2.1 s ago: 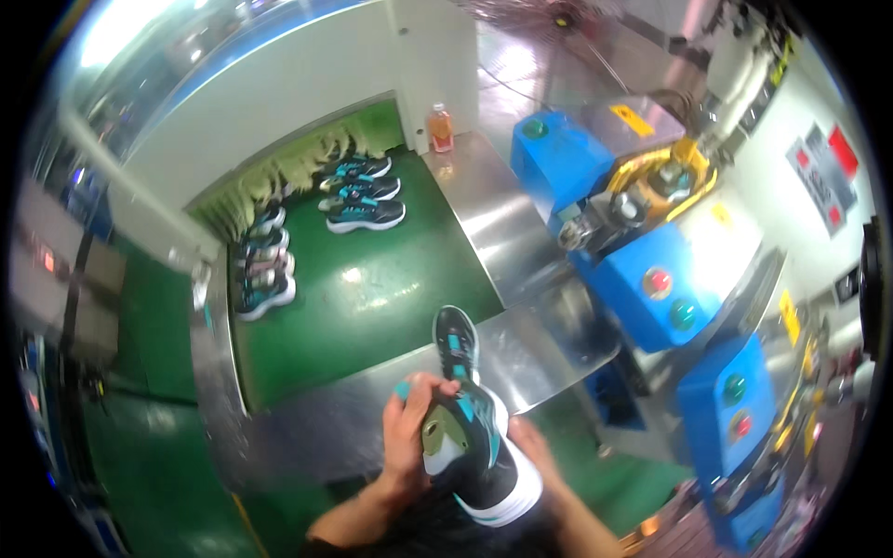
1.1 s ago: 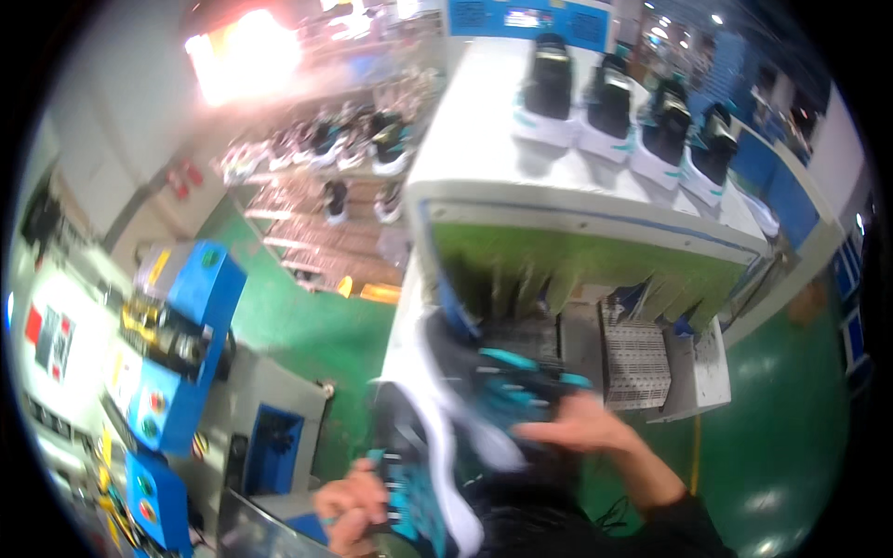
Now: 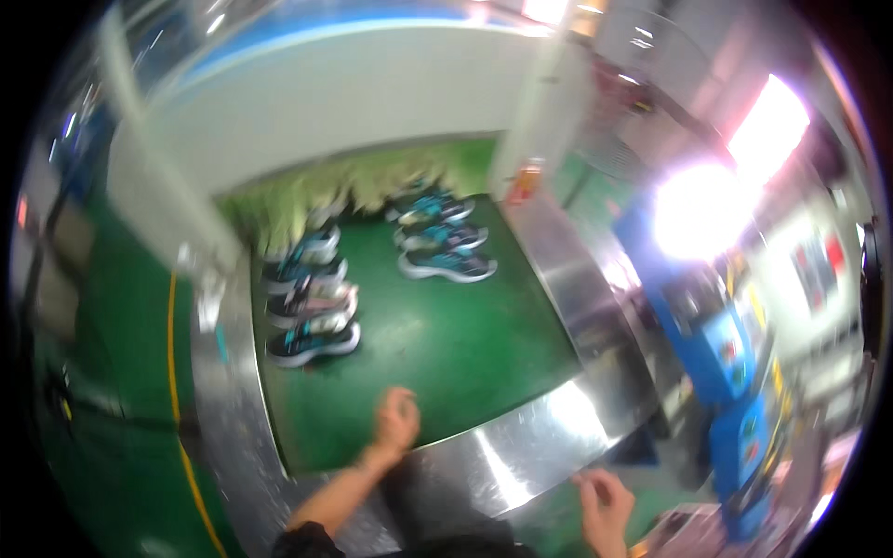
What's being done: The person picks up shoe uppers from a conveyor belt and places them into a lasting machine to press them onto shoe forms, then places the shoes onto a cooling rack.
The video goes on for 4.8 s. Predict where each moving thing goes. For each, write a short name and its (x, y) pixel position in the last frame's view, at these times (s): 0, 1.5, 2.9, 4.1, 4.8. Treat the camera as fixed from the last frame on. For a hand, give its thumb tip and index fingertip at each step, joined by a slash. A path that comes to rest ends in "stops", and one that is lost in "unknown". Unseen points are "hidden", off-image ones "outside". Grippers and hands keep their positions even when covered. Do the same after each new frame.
black and teal sneaker: (314, 343) (721, 445) (744, 386) hidden hidden
black and teal sneaker: hidden (793, 393) hidden (590, 415) (561, 399)
left hand: (406, 413)/(404, 403) (752, 427)/(751, 411) (684, 438)/(671, 429) (602, 432)/(575, 418) (337, 392)/(322, 379)
right hand: (573, 482)/(575, 471) (750, 459)/(746, 452) (757, 385)/(762, 386) (670, 436)/(674, 453) (458, 272)/(458, 237)

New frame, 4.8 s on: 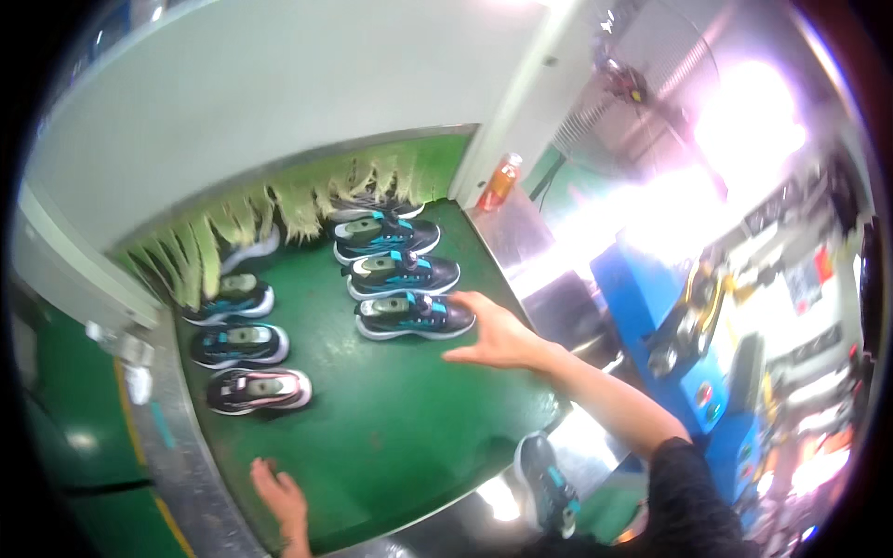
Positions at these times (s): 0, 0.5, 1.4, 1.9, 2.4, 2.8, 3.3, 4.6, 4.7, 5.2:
black and teal sneaker: (547, 485) (547, 485) (547, 485) (547, 485) (547, 485) (547, 485) (547, 485) (630, 544) outside hidden
black and teal sneaker: (414, 317) (449, 477) (710, 444) (727, 384) (705, 291) (695, 287) (734, 308) hidden hidden hidden
black and teal sneaker: hidden hidden (759, 323) (715, 287) (625, 262) (623, 316) (710, 389) outside outside hidden
left hand: (280, 477)/(260, 461) (276, 472)/(259, 458) (713, 384)/(707, 363) (711, 285)/(704, 277) (569, 304)/(561, 295) (590, 378)/(562, 361) (667, 431)/(648, 409) (607, 551)/(593, 547) (665, 557)/(651, 555) unknown
right hand: (450, 358)/(453, 295) (445, 510)/(465, 466) (733, 463)/(726, 449) (747, 395)/(739, 391) (715, 279)/(714, 287) (697, 280)/(707, 282) (704, 426)/(720, 400) outside/(626, 546) outside unknown

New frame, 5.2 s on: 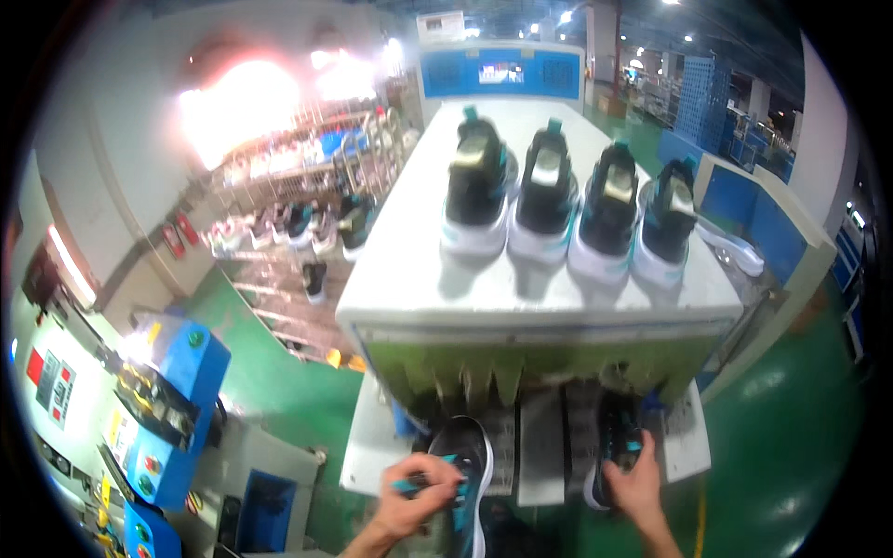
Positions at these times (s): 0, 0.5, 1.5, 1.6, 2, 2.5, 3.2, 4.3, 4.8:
black and teal sneaker: hidden hidden hidden hidden hidden (101, 416) (111, 410) outside outside
black and teal sneaker: (614, 446) (455, 508) hidden hidden hidden hidden hidden hidden hidden
black and teal sneaker: (458, 481) (364, 488) hidden hidden hidden hidden hidden hidden hidden
black and pink sneaker: hidden hidden hidden outside hidden (194, 467) (205, 410) (131, 421) hidden
left hand: (445, 486)/(439, 487) outside/(390, 552) unknown
right hand: (611, 464)/(643, 433) outside unknown

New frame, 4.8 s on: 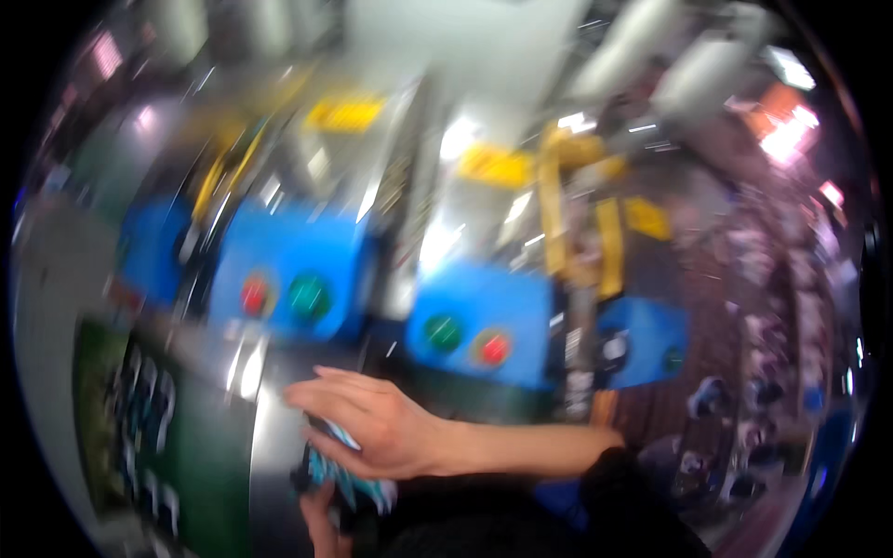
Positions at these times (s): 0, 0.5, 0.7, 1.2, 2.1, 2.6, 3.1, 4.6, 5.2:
black and teal sneaker: (349, 477) (311, 456) (277, 430) (277, 430) (277, 430) (277, 430) (277, 430) (277, 430) (277, 475)
black and teal sneaker: hidden hidden hidden hidden (116, 214) (228, 134) (124, 259) outside (191, 544)
black and teal sneaker: (160, 412) (160, 412) (160, 412) (172, 430) (184, 464) (120, 248) (180, 147) (87, 407) hidden
left hand: (330, 477)/(328, 459) (312, 487)/(288, 475) (259, 494)/(247, 487) (237, 505)/(228, 504) (186, 456)/(185, 426) (242, 143)/(235, 133) (127, 321)/(139, 304) outside/(231, 548) (178, 530)/(185, 519)

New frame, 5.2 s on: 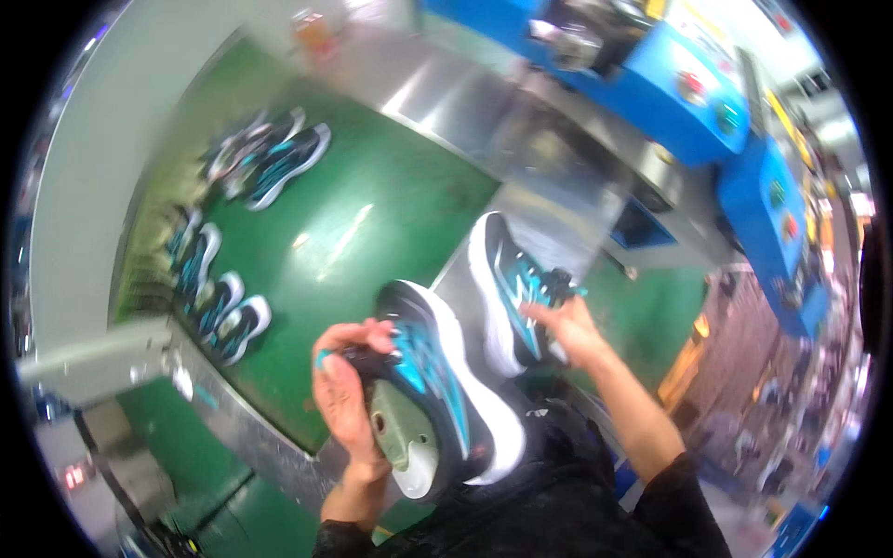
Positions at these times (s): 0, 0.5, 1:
black and teal sneaker: (519, 296) (698, 543) outside
black and teal sneaker: (433, 391) (700, 540) outside
left hand: (334, 358)/(369, 329) (739, 530)/(733, 518) outside
right hand: (528, 313)/(537, 309) outside/(693, 555) outside

